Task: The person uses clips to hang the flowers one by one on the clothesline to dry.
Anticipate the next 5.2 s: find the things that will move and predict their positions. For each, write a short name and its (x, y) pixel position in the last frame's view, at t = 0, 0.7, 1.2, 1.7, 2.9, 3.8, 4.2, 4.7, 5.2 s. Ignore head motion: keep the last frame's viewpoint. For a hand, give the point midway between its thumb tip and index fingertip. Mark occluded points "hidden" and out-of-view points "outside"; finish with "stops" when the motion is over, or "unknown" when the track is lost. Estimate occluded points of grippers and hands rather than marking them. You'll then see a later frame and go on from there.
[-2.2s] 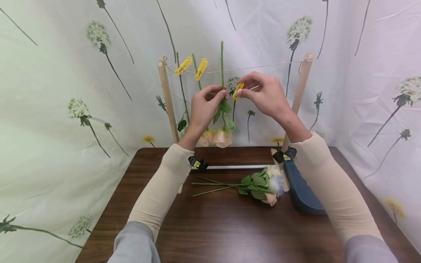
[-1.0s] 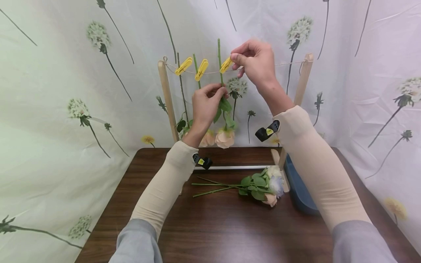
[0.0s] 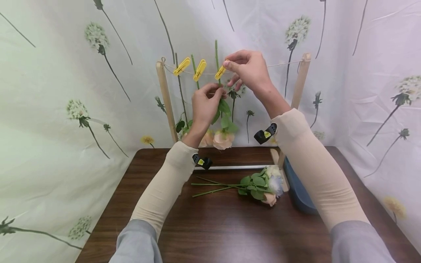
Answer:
left hand: (214, 88) (212, 87) (206, 94) (199, 121) (195, 168) (198, 181) stops
right hand: (215, 62) (231, 63) (247, 80) (265, 104) (293, 154) (291, 173) stops

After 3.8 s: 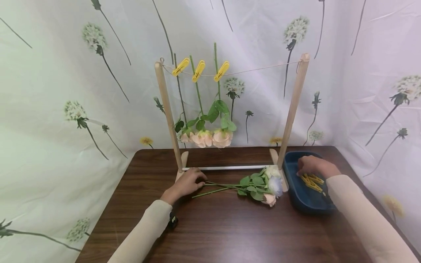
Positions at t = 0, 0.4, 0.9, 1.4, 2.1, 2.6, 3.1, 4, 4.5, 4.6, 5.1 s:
small peach rose with dark stem: (245, 190) (245, 190) (245, 190) (244, 188) (242, 186) (237, 183) (228, 180) (223, 168) (227, 151) (227, 147) (232, 128)
yellow clothespin: (304, 178) (304, 178) (305, 178) (305, 176) (300, 170) (294, 158) (294, 155) (293, 150) (285, 148) (282, 146) (267, 135)
left hand: (197, 182) (198, 182) (199, 181) (198, 179) (197, 172) (193, 160) (201, 160) (214, 162) (222, 153) (224, 151) (229, 133)
right hand: (290, 173) (292, 174) (292, 173) (291, 171) (285, 164) (282, 159) (282, 150) (277, 150) (268, 150) (266, 149) (253, 137)

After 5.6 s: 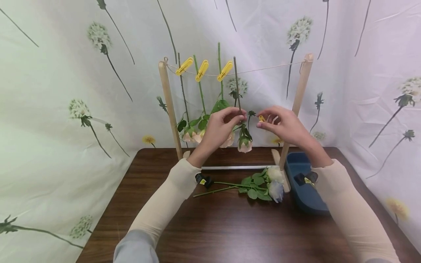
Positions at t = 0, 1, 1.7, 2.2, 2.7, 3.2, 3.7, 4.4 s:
small peach rose with dark stem: (239, 110) (240, 100) (237, 98) (237, 96) (237, 96) (237, 98) stops
yellow clothespin: (262, 118) (252, 87) (243, 65) (240, 71) stops
left hand: (236, 115) (234, 102) (231, 100) (230, 99) (230, 99) (228, 99) (221, 108) (207, 139)
right hand: (248, 121) (244, 79) (237, 55) (233, 60) (233, 59) (243, 62) (255, 79) (273, 108)

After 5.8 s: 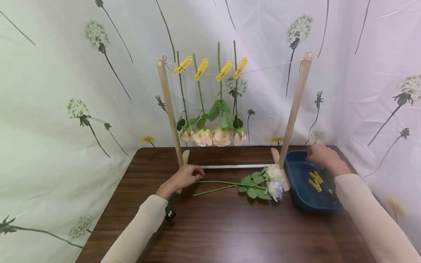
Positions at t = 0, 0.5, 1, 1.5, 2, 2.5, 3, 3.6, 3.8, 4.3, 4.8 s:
pale blue rose: (249, 186) (249, 186) (249, 186) (249, 186) (248, 183) (246, 180) (239, 181) (240, 176) (240, 173) (239, 165) (240, 151)
yellow clothespin: (316, 177) (316, 177) (316, 177) (315, 174) (311, 167) (306, 161) (302, 155) (299, 146) (300, 143) (303, 134) (307, 123)
left hand: (193, 175) (194, 180) (194, 180) (196, 180) (197, 174) (196, 163) (197, 156) (214, 154) (220, 156) (229, 154) (233, 142)
right hand: (299, 160) (304, 169) (300, 171) (298, 168) (295, 163) (292, 158) (294, 153) (287, 145) (286, 141) (288, 132) (294, 122)

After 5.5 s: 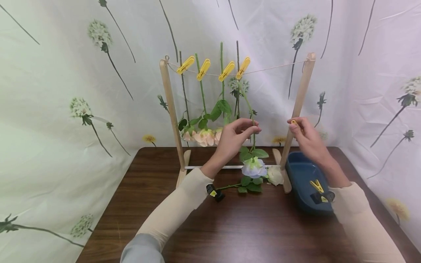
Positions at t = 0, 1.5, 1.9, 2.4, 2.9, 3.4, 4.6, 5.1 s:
pale blue rose: (254, 134) (262, 108) stops
yellow clothespin: (294, 123) (275, 89) (270, 72) (262, 65) stops
left hand: (249, 126) (258, 94) (255, 94) (254, 94) (253, 94) (254, 94) (226, 120) (215, 141)
right hand: (280, 124) (268, 85) (266, 63) (257, 57) (252, 59) (257, 56) (280, 101) (286, 124)

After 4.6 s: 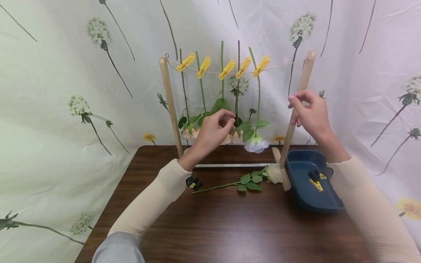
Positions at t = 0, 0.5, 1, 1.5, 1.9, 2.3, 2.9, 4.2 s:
cream white rose: (243, 183) (243, 183) (243, 183) (243, 183) (243, 182) (243, 181) (243, 179) (231, 167)
yellow clothespin: (316, 185) (316, 185) (316, 185) (316, 185) (316, 185) (316, 181) (315, 175) (302, 146)
left hand: (226, 118) (215, 140) (201, 167) (194, 191) (192, 189) (193, 187) (195, 181) (196, 150)
right hand: (280, 99) (287, 123) (293, 148) (301, 168) (304, 177) unknown

